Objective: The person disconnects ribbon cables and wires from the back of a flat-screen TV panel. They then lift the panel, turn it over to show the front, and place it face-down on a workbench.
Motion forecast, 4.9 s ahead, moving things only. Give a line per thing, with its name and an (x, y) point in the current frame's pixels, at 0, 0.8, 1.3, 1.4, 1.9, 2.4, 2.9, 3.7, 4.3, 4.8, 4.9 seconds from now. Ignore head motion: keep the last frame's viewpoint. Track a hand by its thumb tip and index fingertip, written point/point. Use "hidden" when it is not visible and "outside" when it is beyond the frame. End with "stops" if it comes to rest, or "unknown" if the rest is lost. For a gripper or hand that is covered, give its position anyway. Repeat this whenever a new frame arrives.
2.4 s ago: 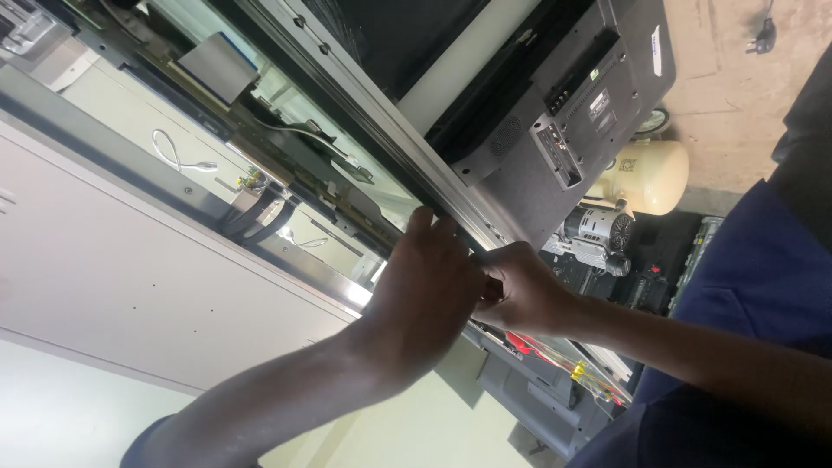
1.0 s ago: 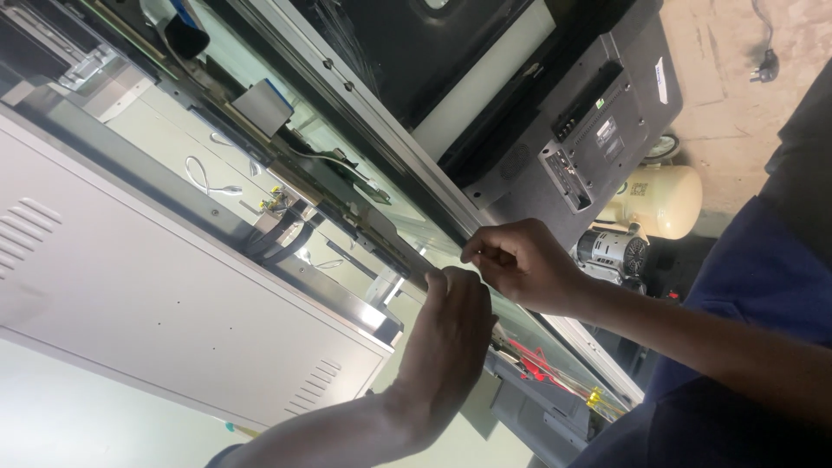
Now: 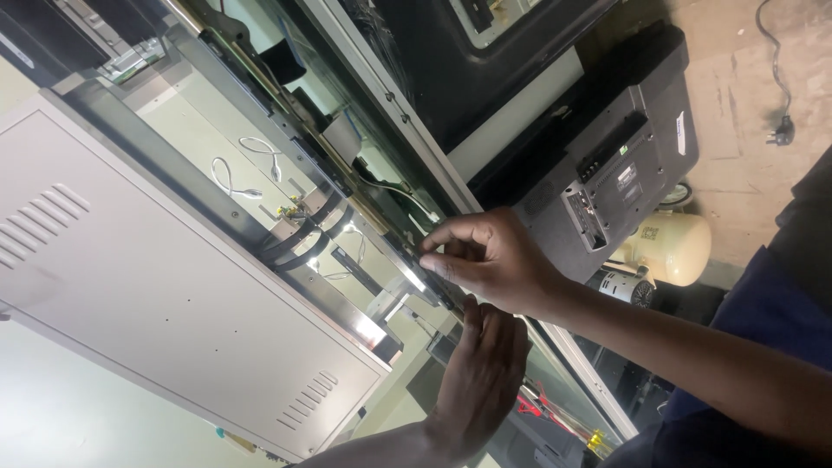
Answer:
flat-screen TV panel: (383, 227) (383, 231) (399, 241) (404, 249) (409, 254) (412, 258) (410, 257) (408, 256) (404, 251) stops
left hand: (512, 364)/(508, 324) (508, 365)/(511, 310) (500, 343)/(519, 304) (503, 346)/(505, 332) (519, 345)/(524, 330) (561, 425)/(544, 428) (525, 412)/(538, 413) (522, 408)/(536, 409) (536, 391)/(526, 389) (521, 401)/(523, 416) (517, 401)/(521, 420)
right hand: (424, 269)/(421, 260) (423, 278)/(418, 271) (523, 311)/(519, 324) (525, 342)/(541, 354) (516, 357)/(516, 358) (514, 362)/(514, 358) (511, 350)/(527, 366) (510, 352)/(519, 366) (501, 341)/(523, 357) (467, 329)/(466, 327) (462, 325)/(469, 328)

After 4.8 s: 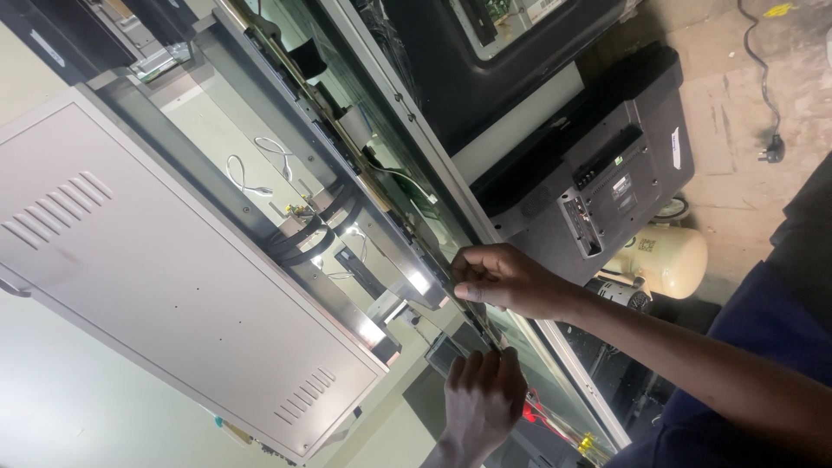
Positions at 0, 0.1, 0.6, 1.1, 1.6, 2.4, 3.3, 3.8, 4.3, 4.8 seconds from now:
left hand: (506, 370)/(508, 383) (502, 370)/(506, 387) (497, 372)/(503, 388) (499, 368)/(504, 382) (501, 359)/(504, 353) (501, 368)/(504, 329) (506, 375)/(513, 353) (508, 372)/(514, 361) (503, 376)/(510, 353) (498, 377)/(511, 361)
right hand: (458, 295)/(458, 295) (454, 291)/(460, 294) (422, 256)/(431, 262) (430, 258)/(434, 264) (459, 274)/(461, 279) (488, 328)/(496, 327) (482, 316)/(476, 313) (488, 312)/(485, 318) (474, 310)/(468, 305) (480, 309)/(475, 308)

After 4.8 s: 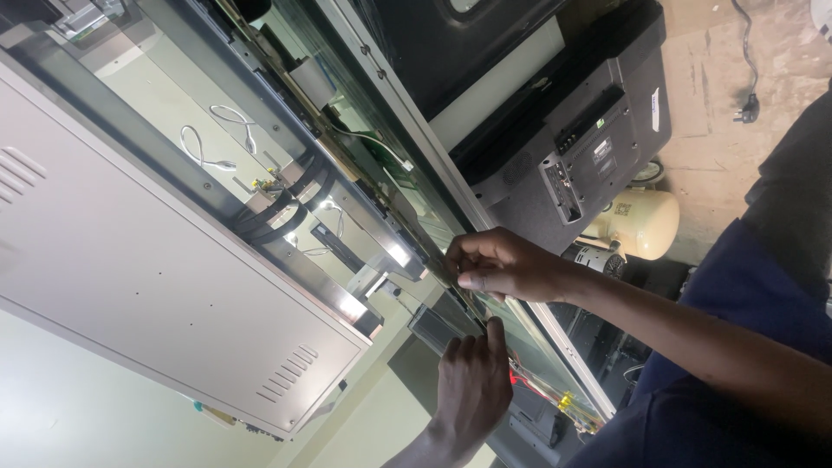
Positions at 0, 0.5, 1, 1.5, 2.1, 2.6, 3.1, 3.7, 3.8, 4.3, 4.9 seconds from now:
right hand: (462, 285)/(456, 283) (473, 301)/(467, 293) (481, 304)/(478, 305) (472, 294)/(465, 293) (445, 274)/(445, 275) (411, 211)/(400, 191) (390, 201)/(391, 187) (402, 206)/(391, 195) (412, 216)/(389, 194) (417, 228)/(390, 209) (433, 214)/(383, 201)

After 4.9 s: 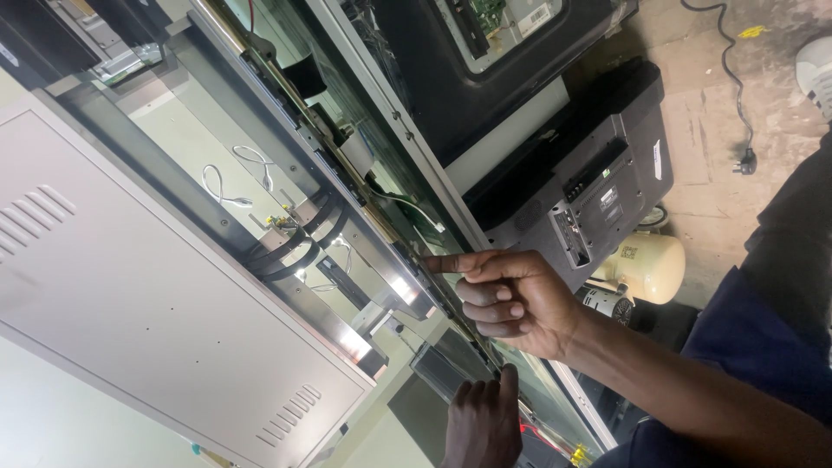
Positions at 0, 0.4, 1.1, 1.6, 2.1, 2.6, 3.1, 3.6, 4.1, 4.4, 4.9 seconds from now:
left hand: (497, 399)/(506, 389) (496, 400)/(506, 381) (497, 404)/(505, 388) (496, 404)/(504, 384) (493, 403)/(504, 391) (495, 401)/(503, 394) (493, 403)/(501, 395) (492, 397)/(502, 403) (488, 389)/(499, 388) (488, 385)/(501, 377) (492, 381)/(502, 374)
right hand: (468, 281)/(420, 265) (463, 274)/(425, 267) (457, 283)/(424, 264) (461, 273)/(421, 260) (456, 282)/(424, 259) (453, 267)/(429, 257) (427, 265)/(432, 265) (423, 268)/(425, 265) (415, 262)/(416, 273) (431, 256)/(427, 248) (420, 249)/(420, 251)

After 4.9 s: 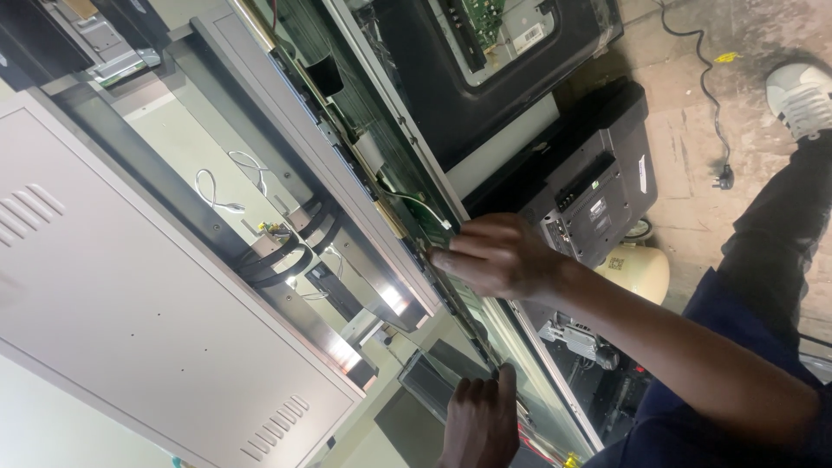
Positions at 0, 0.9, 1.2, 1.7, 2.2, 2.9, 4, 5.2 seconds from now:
left hand: (499, 393)/(509, 385) (500, 395)/(510, 381) (501, 397)/(511, 391) (504, 395)/(511, 392) (519, 394)/(514, 375) (515, 401)/(513, 396) (514, 406)/(516, 396) (516, 388)/(515, 375)
right hand: (434, 257)/(434, 259) (449, 253)/(434, 248) (444, 269)/(445, 274) (436, 281)/(439, 290) (437, 288)/(438, 288) (441, 278)/(440, 274) (445, 297)/(447, 290) (378, 185)/(391, 200)

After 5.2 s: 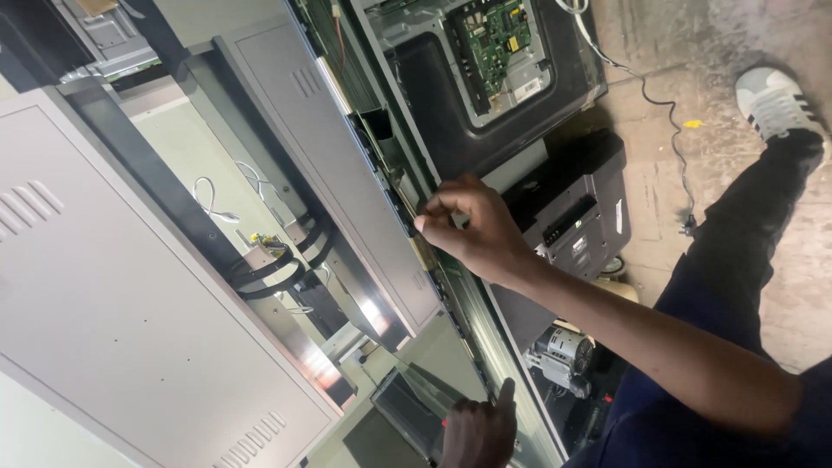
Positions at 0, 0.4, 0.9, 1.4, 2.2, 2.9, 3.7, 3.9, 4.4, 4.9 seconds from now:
flat-screen TV panel: (429, 273) (389, 203) (375, 171) (366, 145) (329, 98) (326, 92) (326, 103) (325, 100) stops
left hand: (512, 402)/(511, 390) (538, 370)/(526, 396) (478, 290)/(490, 296) (429, 242)/(430, 248) (401, 168)/(377, 156) (399, 159)/(362, 153) (399, 174)/(368, 168) (398, 166)/(362, 170) (396, 164)/(368, 174) (402, 173)/(367, 173)
right hand: (419, 224)/(426, 236) (405, 158)/(395, 164) (391, 164)/(386, 167) (397, 155)/(396, 150) (396, 148)/(395, 138) (382, 141)/(381, 128) (382, 146)/(381, 140) (382, 139)/(384, 133) (378, 142)/(382, 136) (377, 146)/(380, 139)

